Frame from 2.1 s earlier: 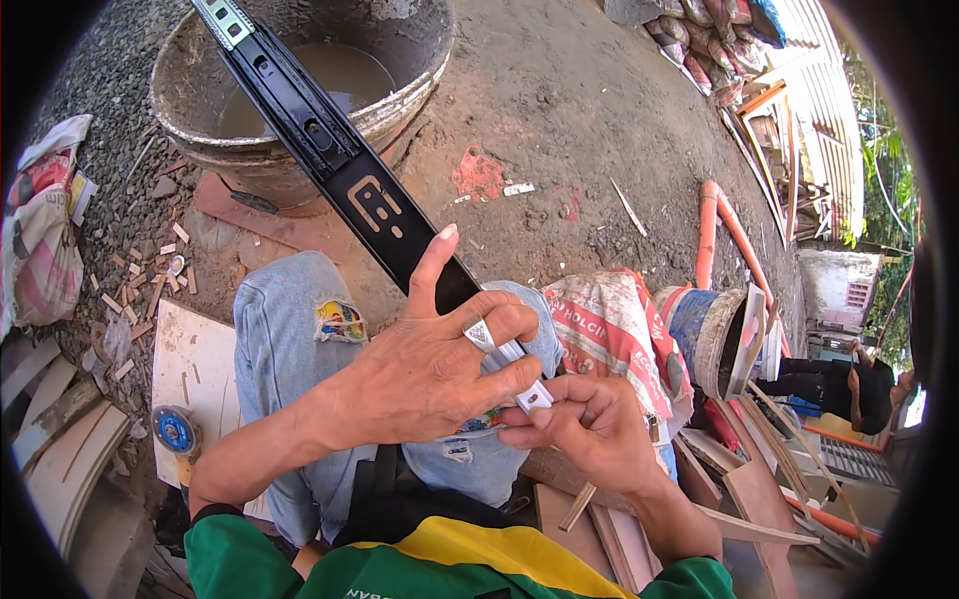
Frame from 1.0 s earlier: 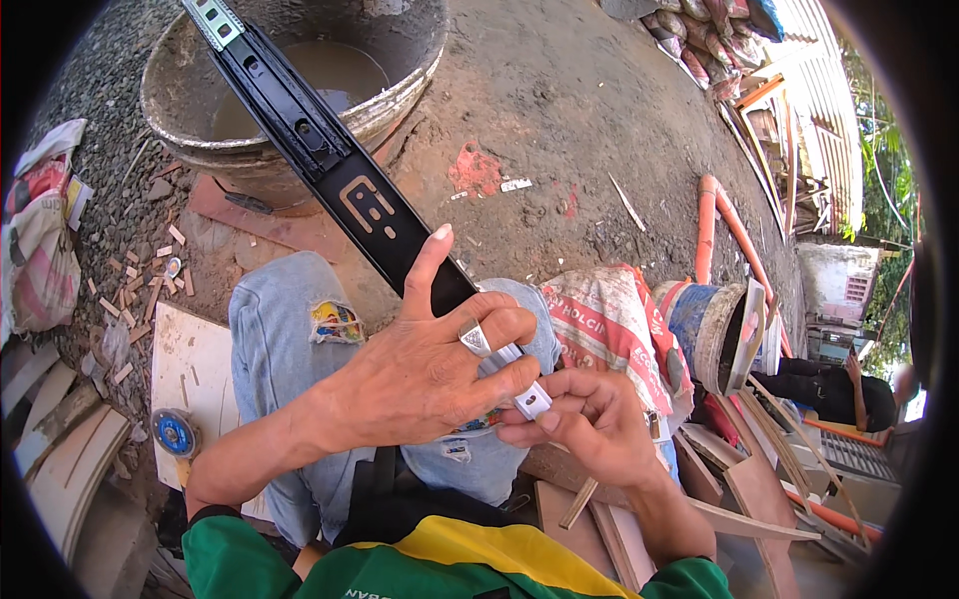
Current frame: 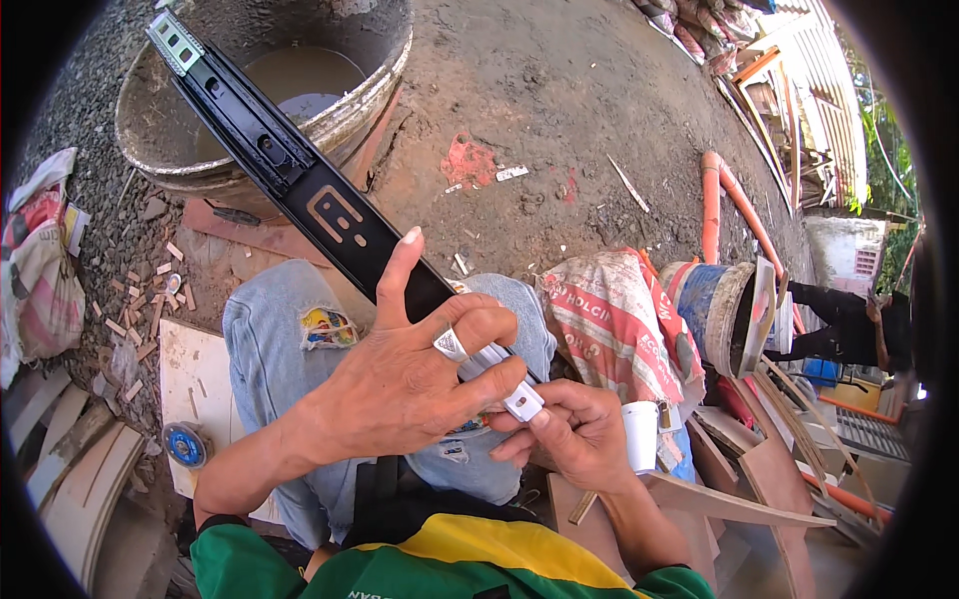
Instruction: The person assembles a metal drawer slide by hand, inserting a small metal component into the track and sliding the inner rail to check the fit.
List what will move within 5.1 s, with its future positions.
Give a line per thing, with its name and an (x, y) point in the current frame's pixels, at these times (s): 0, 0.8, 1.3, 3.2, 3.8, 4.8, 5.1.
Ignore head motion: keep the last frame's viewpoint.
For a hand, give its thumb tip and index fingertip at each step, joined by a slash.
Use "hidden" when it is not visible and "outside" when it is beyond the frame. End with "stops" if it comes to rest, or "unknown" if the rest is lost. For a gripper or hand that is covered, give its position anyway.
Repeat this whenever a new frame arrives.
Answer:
left hand: (498, 399)/(506, 373) (485, 393)/(505, 374) (486, 402)/(508, 375) (483, 392)/(514, 374) stops
right hand: (540, 414)/(512, 402) (549, 418)/(510, 400) (542, 411)/(513, 390) (531, 398)/(512, 398) (526, 410)/(505, 406) (528, 398)/(507, 399) (529, 396)/(508, 399)

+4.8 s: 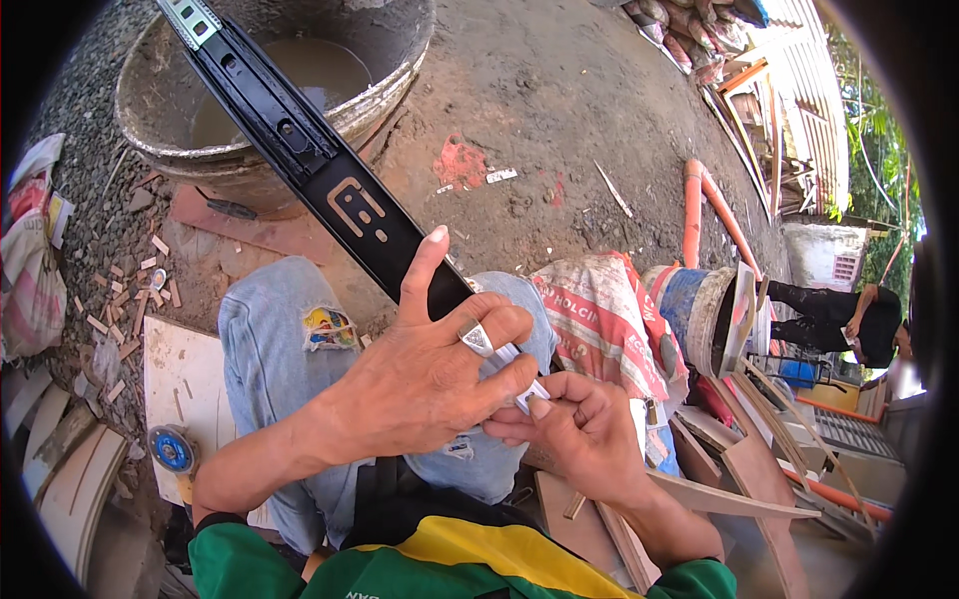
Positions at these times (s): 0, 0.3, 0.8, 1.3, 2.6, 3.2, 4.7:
right hand: (537, 395)/(514, 397) (538, 393)/(515, 397) (543, 398)/(518, 398) (535, 399)/(523, 403) (555, 365)/(517, 404) (559, 349)/(513, 393) (548, 403)/(544, 380)

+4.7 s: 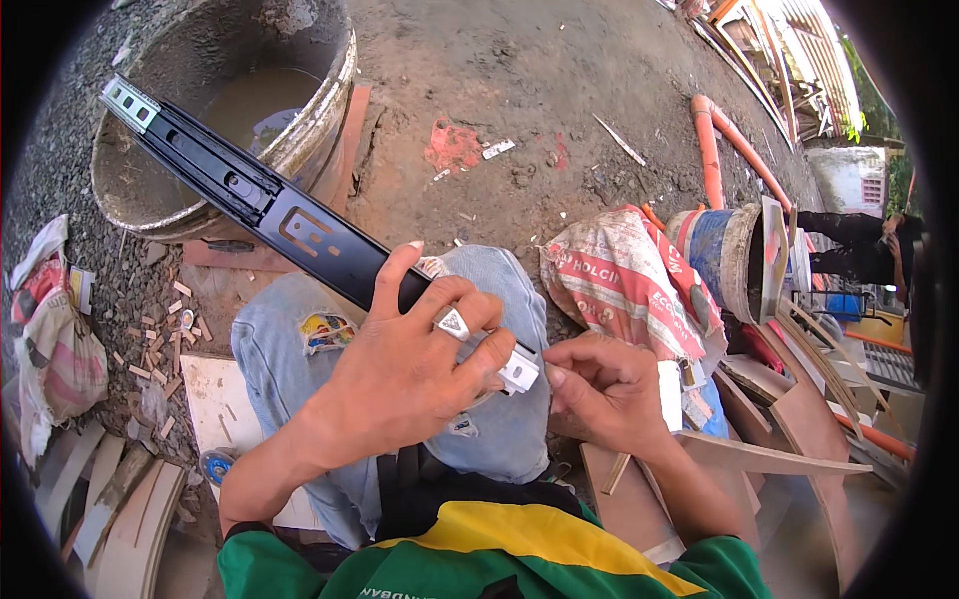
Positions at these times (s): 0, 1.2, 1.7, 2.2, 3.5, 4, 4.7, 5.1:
black and silver metal drawer slide: (310, 232) (302, 239) (299, 228) (302, 223) (303, 220) (306, 217) (302, 221) (291, 228)
left hand: (482, 386)/(505, 346) (413, 323)/(445, 258) (435, 394)/(422, 328) (459, 387)/(417, 351) (482, 375)/(462, 364) (484, 378)/(471, 378) (493, 384)/(483, 381) (481, 392)/(461, 371)
right hand: (554, 381)/(547, 358) (532, 372)/(529, 350) (525, 372)/(516, 352) (502, 369)/(499, 346) (497, 377)/(492, 347) (498, 367)/(492, 341) (507, 378)/(496, 352) (510, 382)/(501, 364)

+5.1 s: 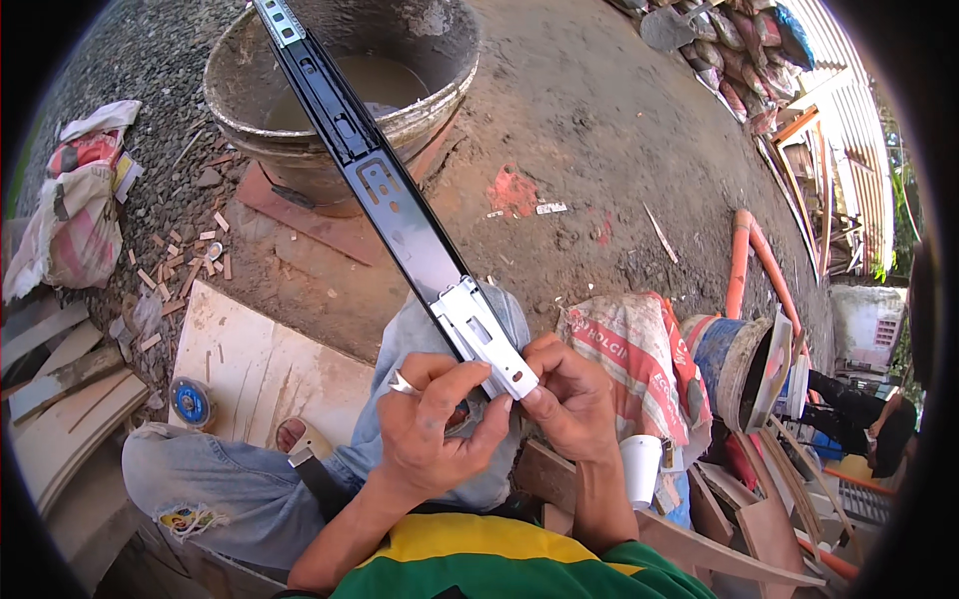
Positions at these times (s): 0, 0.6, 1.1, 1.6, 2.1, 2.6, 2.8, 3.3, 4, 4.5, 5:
black and silver metal drawer slide: (385, 192) (390, 188) (391, 192) (390, 189) (390, 187) (389, 188) (393, 189) (390, 185) (384, 186) (374, 183) (368, 177)
small metal pin: hidden (561, 399) (559, 382) (555, 370) (548, 372) (539, 385) hidden hidden hidden hidden hidden
left hand: (496, 394)/(491, 363) (473, 370)/(512, 335) (479, 370)/(509, 333) (480, 369)/(506, 328) (481, 367)/(505, 326) (497, 366)/(482, 362) (497, 368)/(481, 376) (480, 371)/(479, 372) (511, 412)/(480, 373) (479, 371)/(452, 359) (452, 366)/(419, 356)
right hand: (523, 395)/(518, 379) (567, 391)/(559, 393) (576, 377)/(550, 369) (570, 381)/(556, 362) (564, 383)/(561, 364) (548, 391)/(574, 384) (544, 385)/(575, 379) (527, 387)/(567, 395) (515, 391)/(554, 397) (496, 396)/(536, 409) (469, 396)/(507, 420)

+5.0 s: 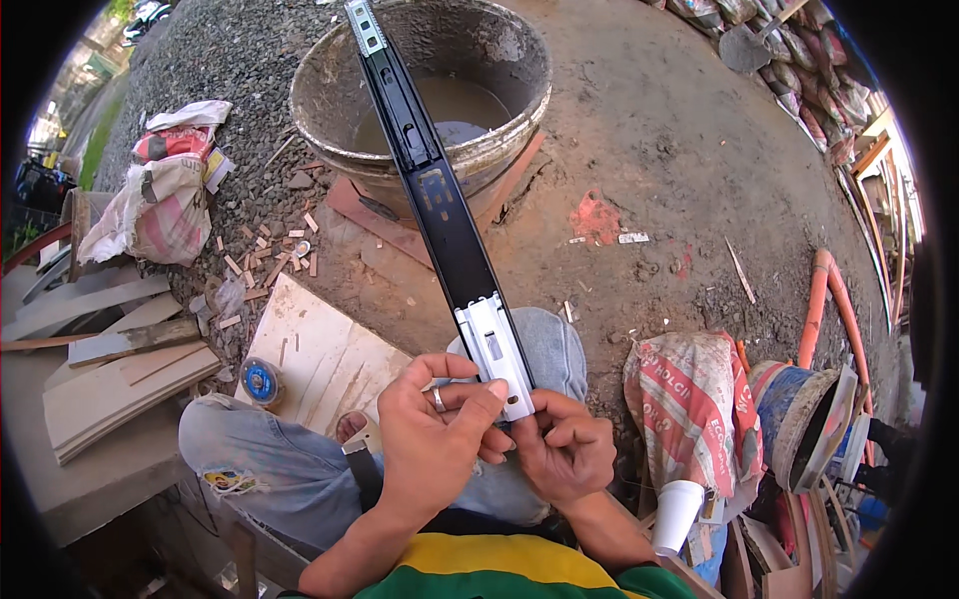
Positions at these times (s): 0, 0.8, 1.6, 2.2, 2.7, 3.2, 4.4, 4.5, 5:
black and silver metal drawer slide: (437, 199) (444, 200) (452, 198) (454, 197) (459, 192) stops
left hand: (500, 384)/(472, 371) (501, 386)/(488, 382) (510, 381)/(486, 386) (513, 387)/(496, 387) (518, 404)/(508, 391) (522, 416)/(527, 403) (520, 423)/(535, 411) (516, 424)/(536, 411) (502, 424)/(536, 401)
right hand: (514, 415)/(546, 444) (527, 411)/(579, 425) (535, 421)/(585, 427) (540, 414)/(553, 397) (549, 420)/(557, 405) (559, 410)/(568, 397) (572, 421)/(590, 398) (575, 417)/(592, 399) (577, 420)/(586, 394)

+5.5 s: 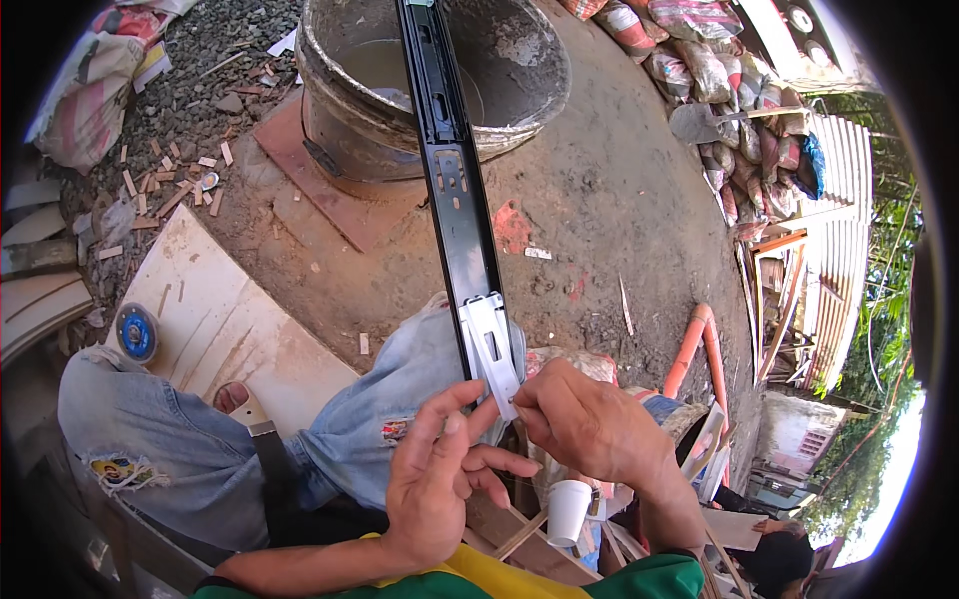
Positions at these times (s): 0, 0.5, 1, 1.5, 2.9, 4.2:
black and silver metal drawer slide: (453, 180) (448, 180) (449, 169) (453, 166) (443, 165) (443, 163)
left hand: (448, 412)/(474, 387) (498, 411)/(478, 395) (493, 399)/(472, 389) (499, 401)/(484, 391) (476, 392)/(455, 388) (465, 393)/(449, 390)
right hand: (532, 425)/(530, 401) (522, 428)/(528, 407) (517, 410)/(519, 375) (521, 409)/(528, 390) (512, 384)/(504, 372) (490, 403)/(496, 382)

